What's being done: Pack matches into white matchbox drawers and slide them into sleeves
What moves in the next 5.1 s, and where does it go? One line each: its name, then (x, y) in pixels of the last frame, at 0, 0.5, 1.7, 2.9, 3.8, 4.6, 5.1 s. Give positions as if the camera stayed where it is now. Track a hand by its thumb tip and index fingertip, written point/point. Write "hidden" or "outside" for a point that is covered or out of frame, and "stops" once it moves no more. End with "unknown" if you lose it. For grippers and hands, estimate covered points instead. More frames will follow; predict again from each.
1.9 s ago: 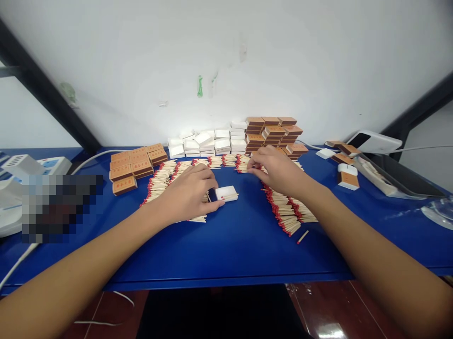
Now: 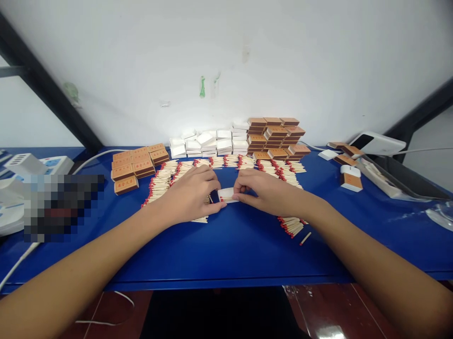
red-tipped match: hidden hidden (247, 176) (229, 194) hidden hidden hidden
red-tipped match: hidden hidden hidden hidden (235, 187) (228, 194) hidden
right hand: (235, 195)/(238, 199) (250, 172)/(252, 176) (250, 176)/(255, 180) (235, 188)/(237, 192) (242, 184)/(246, 188) (233, 194)/(238, 198) (246, 173)/(247, 177)

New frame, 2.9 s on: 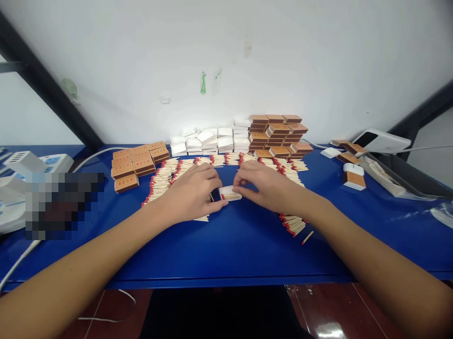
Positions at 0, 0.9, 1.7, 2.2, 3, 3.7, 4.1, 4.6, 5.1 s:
red-tipped match: hidden (236, 186) (229, 193) hidden hidden hidden hidden hidden hidden
red-tipped match: hidden hidden hidden hidden (247, 172) (246, 172) (229, 191) hidden hidden
right hand: (236, 187)/(239, 191) (243, 183)/(247, 187) (234, 193)/(239, 197) (247, 172)/(248, 176) (251, 171)/(252, 173) (249, 172)/(253, 175) (231, 189)/(234, 193) (248, 171)/(247, 173) (248, 170)/(250, 174)

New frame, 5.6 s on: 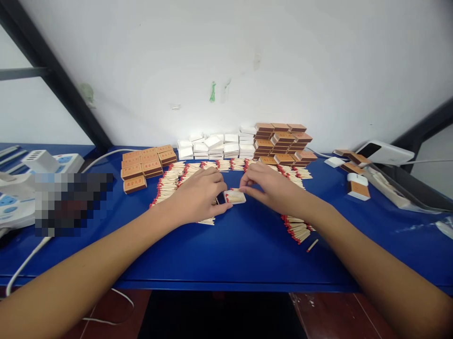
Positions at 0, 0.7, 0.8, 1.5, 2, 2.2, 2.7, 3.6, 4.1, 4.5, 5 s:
red-tipped match: hidden hidden hidden (252, 179) (248, 188) (248, 188) (248, 188) hidden hidden hidden hidden
red-tipped match: hidden hidden hidden hidden hidden hidden hidden hidden (251, 176) (251, 178) (234, 194)
right hand: (239, 187)/(244, 191) (256, 175)/(257, 179) (255, 176)/(258, 179) (254, 177)/(257, 180) (254, 179)/(257, 182) (255, 179)/(259, 184) (248, 187)/(252, 189) (250, 178)/(253, 182) (254, 176)/(256, 179) (254, 176)/(257, 180) (238, 190)/(241, 195)

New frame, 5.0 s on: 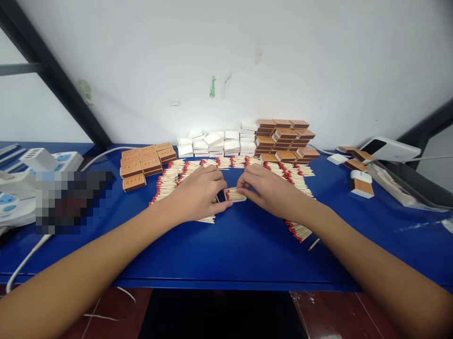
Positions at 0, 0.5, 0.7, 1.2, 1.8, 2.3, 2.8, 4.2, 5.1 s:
red-tipped match: hidden hidden hidden hidden (251, 176) (251, 177) (251, 179) (250, 181) (236, 192)
right hand: (239, 189)/(241, 193) (256, 173)/(256, 176) (256, 173)/(256, 175) (256, 173)/(257, 176) (255, 174)/(256, 177) (255, 175)/(256, 179) (254, 174)/(256, 179) (253, 177)/(256, 182) (240, 188)/(244, 191)

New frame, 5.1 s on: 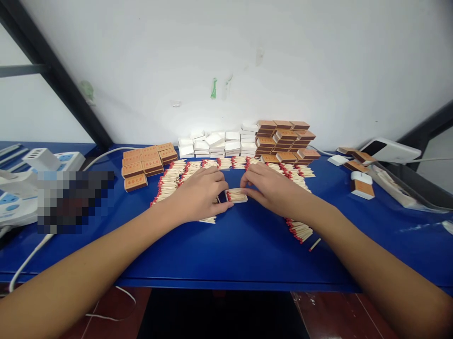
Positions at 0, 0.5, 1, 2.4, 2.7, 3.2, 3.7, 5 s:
red-tipped match: hidden hidden (251, 173) (251, 176) (250, 177) (252, 179) (235, 193) hidden
right hand: (241, 188)/(244, 191) (240, 189)/(243, 196) (258, 174)/(258, 177) (255, 174)/(257, 178) (255, 173)/(257, 178) (255, 176)/(257, 180) (238, 189)/(242, 195) (249, 176)/(252, 181)

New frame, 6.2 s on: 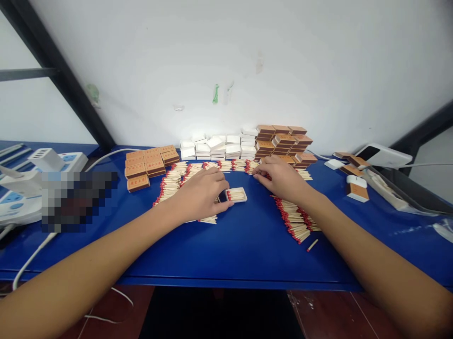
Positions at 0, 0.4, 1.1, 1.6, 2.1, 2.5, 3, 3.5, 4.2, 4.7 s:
red-tipped match: hidden hidden (253, 175) (252, 177) (252, 178) (251, 179) (236, 193) hidden hidden hidden
red-tipped match: hidden hidden hidden hidden hidden hidden hidden hidden (252, 181) (235, 193)
right hand: (255, 174)/(253, 178) (254, 176)/(258, 180) (253, 175)/(253, 173) (253, 176)/(256, 179) (254, 176)/(256, 180) (254, 176)/(258, 181) (237, 193)/(242, 196) (249, 178)/(252, 180) (253, 179)/(259, 183) (237, 193)/(241, 196)

